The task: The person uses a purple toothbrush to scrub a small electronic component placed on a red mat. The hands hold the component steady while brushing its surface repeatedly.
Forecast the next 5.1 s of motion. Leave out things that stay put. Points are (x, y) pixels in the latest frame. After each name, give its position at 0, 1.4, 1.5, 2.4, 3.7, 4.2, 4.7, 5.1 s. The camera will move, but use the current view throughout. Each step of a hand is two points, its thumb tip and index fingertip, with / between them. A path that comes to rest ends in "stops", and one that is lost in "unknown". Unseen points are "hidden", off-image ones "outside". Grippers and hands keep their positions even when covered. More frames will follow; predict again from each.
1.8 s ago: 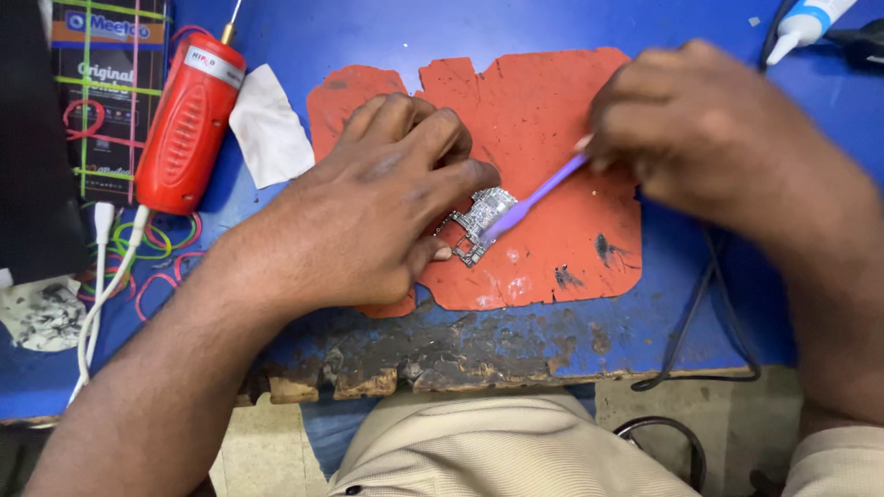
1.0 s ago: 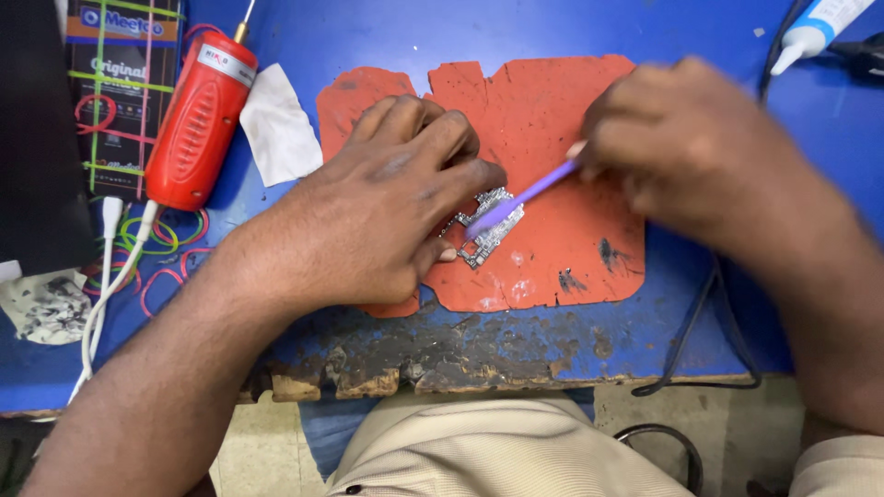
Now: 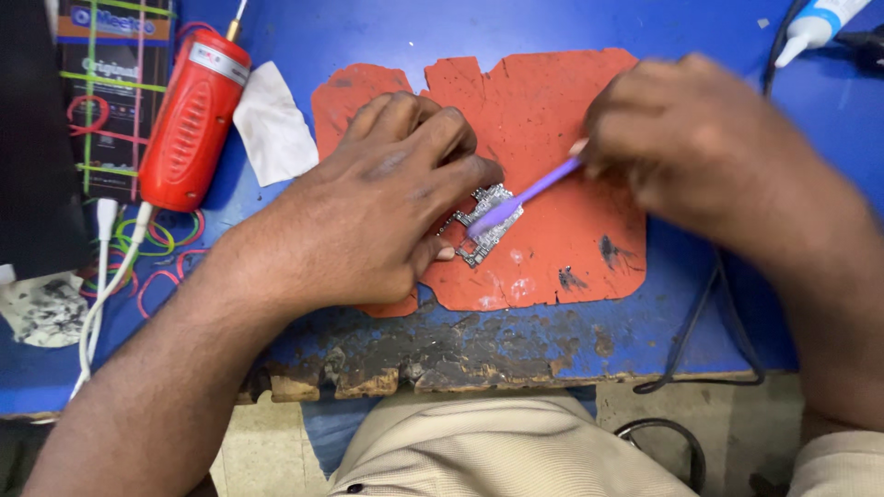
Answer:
purple toothbrush: (543, 184) (543, 176) (527, 197) (584, 121) (456, 195) (468, 192) (467, 190) (473, 205)
small circuit board: (483, 225) (483, 226) (482, 224) (488, 222) (482, 233) (489, 213) stops
left hand: (446, 245)/(490, 179) (440, 238)/(493, 167) (446, 248)/(499, 153) (470, 240)/(521, 106) (429, 184)/(424, 180) (412, 196)/(434, 182) (432, 202)/(453, 186) (433, 208)/(450, 187)
right hand: (617, 161)/(601, 166) (618, 152)/(607, 159) (609, 162)/(595, 163) (641, 115)/(655, 97) (537, 251)/(492, 160) (531, 239)/(500, 125) (549, 242)/(503, 161) (550, 244)/(505, 168)

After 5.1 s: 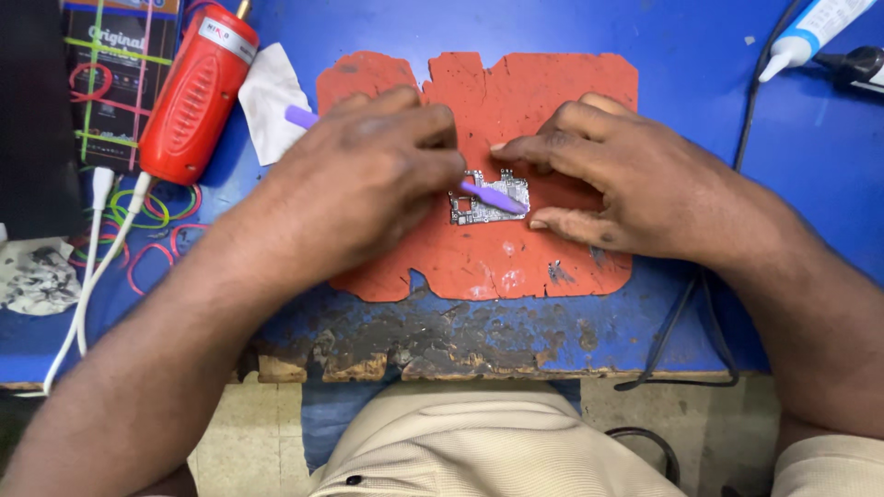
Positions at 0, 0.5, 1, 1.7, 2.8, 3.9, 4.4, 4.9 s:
purple toothbrush: (470, 189) (470, 185) (461, 165) (474, 186) (439, 184) (484, 189) (468, 171) (482, 182)
left hand: (430, 189)/(447, 169) (441, 193)/(450, 177) (414, 188)/(424, 170) (422, 198)/(433, 182) (406, 197)/(429, 180) (422, 195)/(438, 182) (425, 190)/(435, 178) (417, 195)/(440, 176)
right hand: (542, 233)/(502, 156) (544, 235)/(520, 167) stops

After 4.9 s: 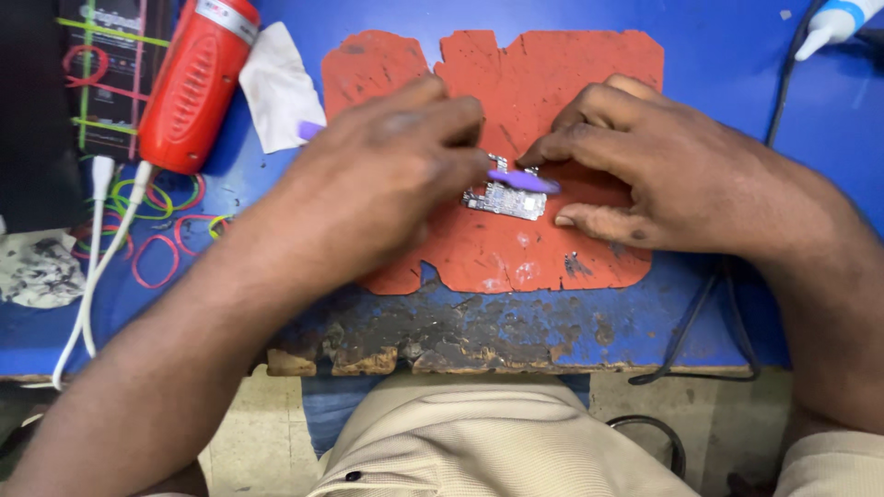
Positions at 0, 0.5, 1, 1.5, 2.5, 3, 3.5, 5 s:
purple toothbrush: (497, 175) (472, 170) (490, 203) (457, 179) (471, 196) (473, 168) (504, 177) (491, 178)
left hand: (430, 189)/(453, 169) (422, 180)/(456, 172) (430, 208)/(465, 193) (429, 191)/(441, 177) (418, 206)/(459, 194) (401, 182)/(445, 167) (420, 184)/(455, 176) (421, 188)/(468, 175)

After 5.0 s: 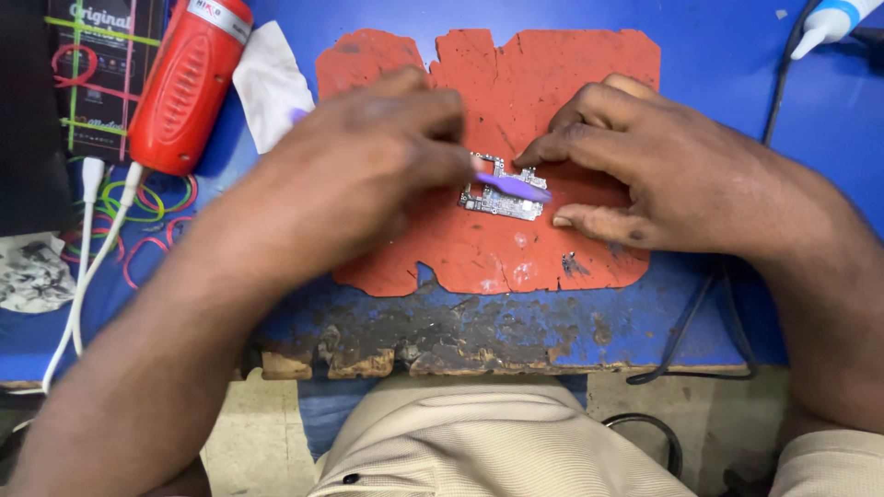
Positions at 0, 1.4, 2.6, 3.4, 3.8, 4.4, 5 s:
purple toothbrush: (488, 179) (465, 196) (473, 181) (496, 172) (513, 175) (469, 160) (480, 179)
left hand: (417, 190)/(464, 177) (402, 214)/(443, 201) (410, 192)/(478, 171) (427, 192)/(451, 175) (450, 181)/(475, 170) (403, 176)/(451, 155) (413, 192)/(459, 179)

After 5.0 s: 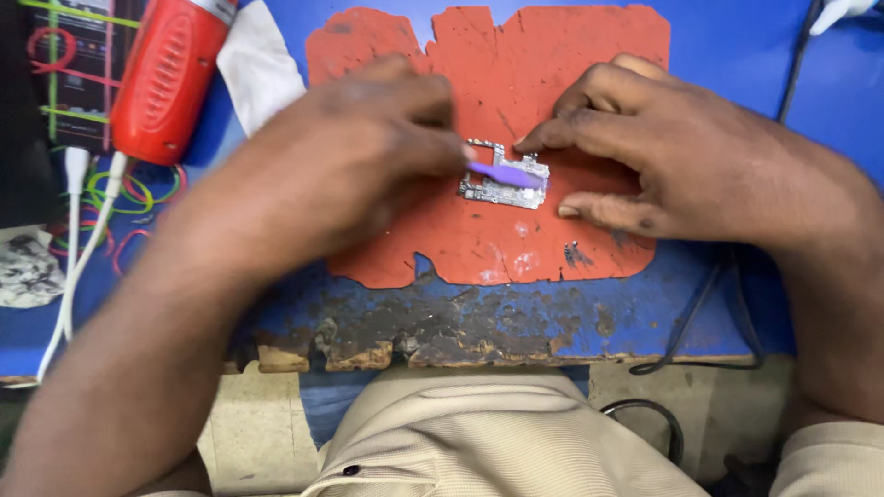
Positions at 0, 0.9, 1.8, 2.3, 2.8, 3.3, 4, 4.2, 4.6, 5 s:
purple toothbrush: (479, 168) (490, 190) (433, 174) (463, 192) (500, 195) (466, 161) (465, 149) (506, 168) (494, 176) (486, 185)
left hand: (410, 183)/(457, 169) (412, 196)/(467, 175) (384, 189)/(406, 171) (406, 207)/(417, 199) (438, 203)/(468, 184) (399, 166)/(455, 152) (398, 161)/(449, 145) (425, 181)/(451, 167) (405, 181)/(447, 169) (415, 207)/(455, 188)
right hand: (575, 220)/(538, 150) (575, 201)/(534, 155) (581, 201)/(537, 151) (578, 200)/(536, 149) (581, 195)/(538, 151) (577, 203)/(537, 152) (591, 194)/(540, 148) stops

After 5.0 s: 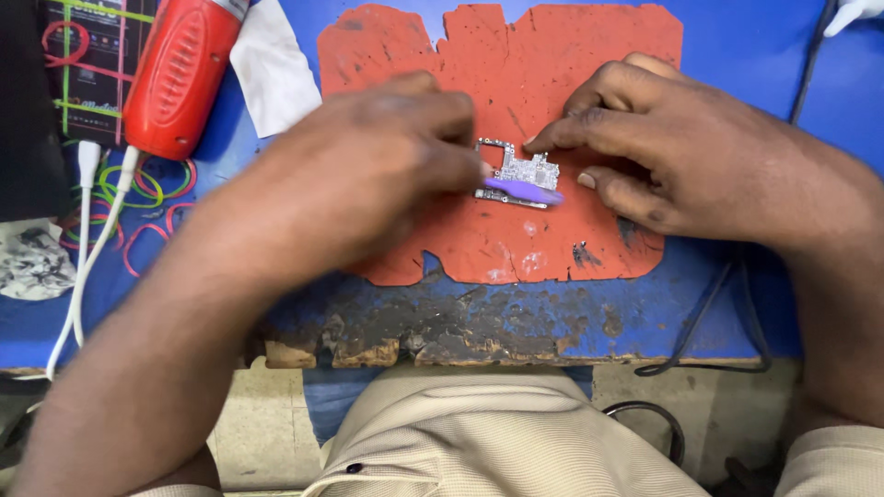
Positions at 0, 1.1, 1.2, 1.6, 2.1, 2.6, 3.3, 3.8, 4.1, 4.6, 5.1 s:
purple toothbrush: (496, 184) (461, 186) (458, 183) (470, 181) (492, 190) (475, 163) (470, 148) (511, 163) (449, 134) (467, 138) (624, 82)
left hand: (424, 205)/(465, 186) (400, 194)/(429, 189) (388, 193)/(416, 188) (426, 194)/(446, 182) (401, 206)/(442, 188) (412, 172)/(456, 160) (401, 162)/(445, 146) (437, 178)/(479, 162) (357, 151)/(385, 143) (539, 173)/(525, 179) (495, 239)/(537, 139)
right hand: (600, 190)/(549, 149) (594, 189)/(546, 147) (599, 194)/(549, 151) (599, 194)/(547, 148) (600, 187)/(550, 146) (599, 193)/(548, 149) (594, 193)/(546, 149) (596, 188)/(548, 145) (600, 192)/(549, 147) (590, 189)/(576, 151) (671, 95)/(671, 59)

